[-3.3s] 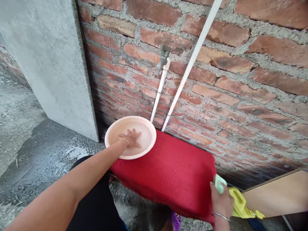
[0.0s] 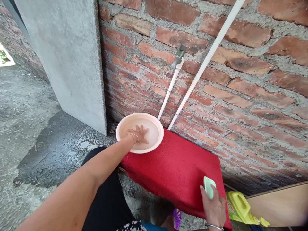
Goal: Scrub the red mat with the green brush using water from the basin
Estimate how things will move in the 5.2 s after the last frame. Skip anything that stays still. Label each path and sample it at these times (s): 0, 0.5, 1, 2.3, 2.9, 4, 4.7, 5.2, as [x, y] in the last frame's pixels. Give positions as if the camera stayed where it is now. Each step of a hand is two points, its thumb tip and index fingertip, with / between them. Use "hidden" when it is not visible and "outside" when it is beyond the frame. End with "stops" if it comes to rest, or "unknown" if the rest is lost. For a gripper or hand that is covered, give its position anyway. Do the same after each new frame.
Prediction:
light green scrub brush: [209, 187] [147, 168] hidden [158, 161] [200, 173] [156, 166] [222, 187] [167, 145]
right hand: [201, 184]/[209, 182] [146, 176]/[148, 164] unknown

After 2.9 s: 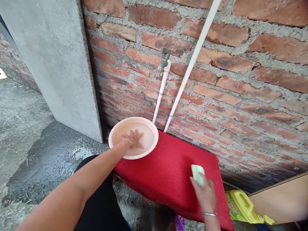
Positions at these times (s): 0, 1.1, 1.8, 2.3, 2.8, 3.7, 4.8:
light green scrub brush: [198, 175] [152, 171] [222, 187] [163, 148] [232, 177] [226, 167] hidden
right hand: [193, 178]/[198, 175] [153, 181]/[154, 169] [214, 185]/[222, 187] [161, 154]/[164, 146] [226, 174]/[232, 177] [220, 165]/[228, 170] unknown

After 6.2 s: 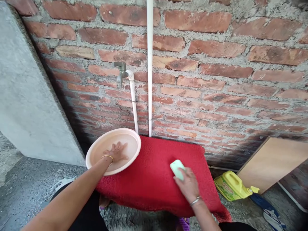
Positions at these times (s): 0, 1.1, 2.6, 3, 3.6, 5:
light green scrub brush: [178, 169] [210, 174] [138, 174] [212, 171] [161, 160] hidden
right hand: [177, 178]/[178, 171] [203, 175]/[209, 173] [139, 182]/[139, 173] [203, 169]/[210, 169] [159, 166]/[162, 160] unknown

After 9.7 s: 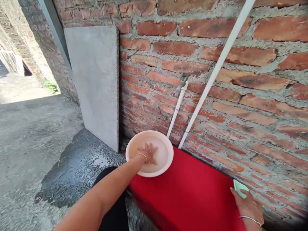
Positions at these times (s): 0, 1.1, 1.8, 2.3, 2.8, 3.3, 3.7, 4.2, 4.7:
light green scrub brush: [241, 189] [234, 182] [212, 177] [231, 195] [260, 218] [212, 201] [211, 212] [192, 178] [177, 152]
left hand: [157, 165]/[157, 148] [156, 165]/[157, 148] [156, 164]/[157, 148] [153, 162]/[155, 147] [152, 161]/[154, 146] [157, 153]/[158, 148] [209, 228]/[217, 199] [191, 187]/[189, 170] [181, 157]/[177, 149]
right hand: [232, 183]/[235, 186] [221, 178]/[225, 179] [208, 180]/[211, 178] [227, 198]/[229, 196] [249, 214]/[254, 214] [213, 212]/[210, 204] [210, 217]/[211, 214] [226, 212]/[222, 205] [248, 218]/[244, 216]

